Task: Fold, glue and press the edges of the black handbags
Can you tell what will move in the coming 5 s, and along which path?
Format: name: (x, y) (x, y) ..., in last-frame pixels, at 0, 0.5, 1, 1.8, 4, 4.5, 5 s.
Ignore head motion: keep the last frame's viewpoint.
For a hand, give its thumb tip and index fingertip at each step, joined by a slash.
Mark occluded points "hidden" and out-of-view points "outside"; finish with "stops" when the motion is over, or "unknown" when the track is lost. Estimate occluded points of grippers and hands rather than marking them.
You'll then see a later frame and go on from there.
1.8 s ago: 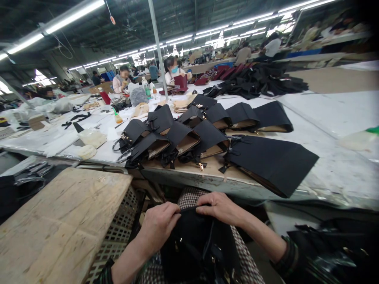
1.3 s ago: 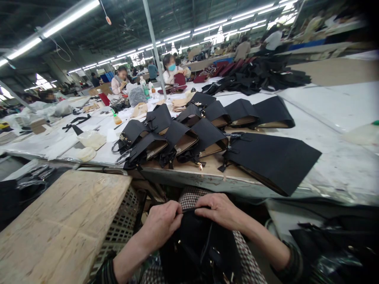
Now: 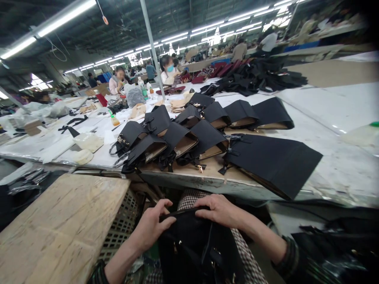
black handbag with gold fittings: (198, 247) (193, 257) (196, 253) (192, 275) (202, 235) (204, 235) (214, 250)
left hand: (174, 218)/(174, 209) (171, 223)/(175, 226) (175, 225)/(170, 236) (167, 253)/(161, 269) unknown
right hand: (197, 213)/(195, 213) (177, 219)/(178, 224) (195, 218)/(193, 220) (228, 206)/(210, 213) (224, 265)/(207, 230) (239, 261)/(220, 224) unknown

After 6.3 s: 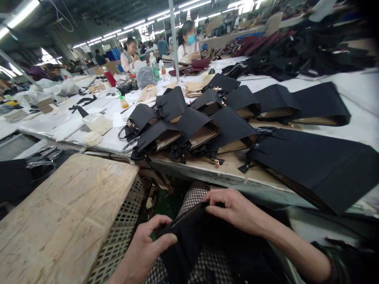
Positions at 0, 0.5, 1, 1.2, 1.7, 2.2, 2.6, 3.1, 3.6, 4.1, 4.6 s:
black handbag with gold fittings: (204, 243) (207, 242) (211, 239) (211, 238) (213, 240) (212, 246) (210, 253) (213, 253) (211, 255) (222, 261) (224, 264)
left hand: (174, 235)/(175, 228) (177, 226)/(179, 228) (179, 222)/(185, 213) (180, 221)/(187, 209) (180, 223)/(188, 212) (200, 210)/(197, 217) (180, 232)/(176, 241) (189, 225)/(176, 233) (197, 227)/(191, 230) (192, 241)/(188, 237) (201, 224)/(190, 236)

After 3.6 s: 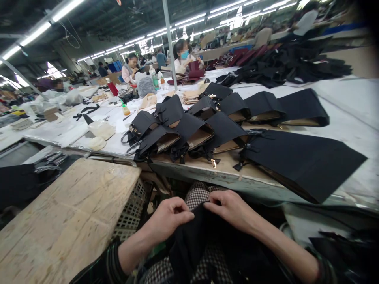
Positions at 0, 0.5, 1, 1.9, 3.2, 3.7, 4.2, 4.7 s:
black handbag with gold fittings: (208, 241) (217, 244) (219, 247) (214, 247) (225, 235) (232, 255) (241, 260) (242, 265)
left hand: (195, 215)/(190, 219) (191, 227)/(188, 225) (199, 213)/(189, 225) (184, 211)/(184, 214) (203, 211)/(207, 208) (199, 217)/(204, 221) (226, 235)/(234, 225) (226, 246)/(225, 243)
right hand: (205, 202)/(215, 211) (207, 205)/(216, 213) (207, 204)/(214, 212) (210, 209)/(221, 219) (242, 224)/(240, 201) outside/(272, 244) (286, 267)/(281, 243) (286, 270)/(275, 260)

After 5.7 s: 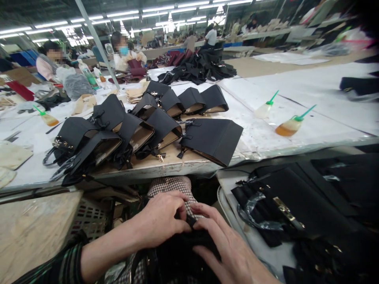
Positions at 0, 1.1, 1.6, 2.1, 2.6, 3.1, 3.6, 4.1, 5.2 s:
black handbag with gold fittings: (178, 256) (181, 251) (178, 240) (180, 238) (180, 235) (180, 234) (179, 236) (180, 240) (175, 240)
left hand: (189, 230)/(186, 225) (171, 219)/(170, 220) (164, 211)/(166, 208) (178, 219)/(180, 209) (177, 210)/(168, 216) (177, 204)/(168, 208) (175, 210)/(165, 213) (176, 208)/(165, 209) (155, 220)/(159, 196)
right hand: (206, 244)/(194, 229) (206, 237)/(198, 215) (205, 230)/(198, 224) (204, 228)/(198, 213) (200, 220)/(198, 218) (200, 212)/(204, 224) (201, 211)/(208, 224) (203, 214)/(208, 227) (173, 220)/(164, 217)

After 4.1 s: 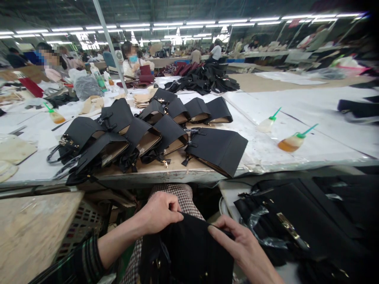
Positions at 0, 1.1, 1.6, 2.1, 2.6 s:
black handbag with gold fittings: (187, 251) (182, 251) (178, 244) (178, 242) (176, 241)
left hand: (182, 217)/(172, 217) (162, 228)/(166, 202) (163, 225)/(167, 220) (172, 217)/(163, 222) (173, 208)/(165, 212)
right hand: (211, 226)/(215, 239) (180, 229)/(171, 226) (184, 222)/(171, 216) (175, 216)/(176, 220) (174, 209)/(179, 214)

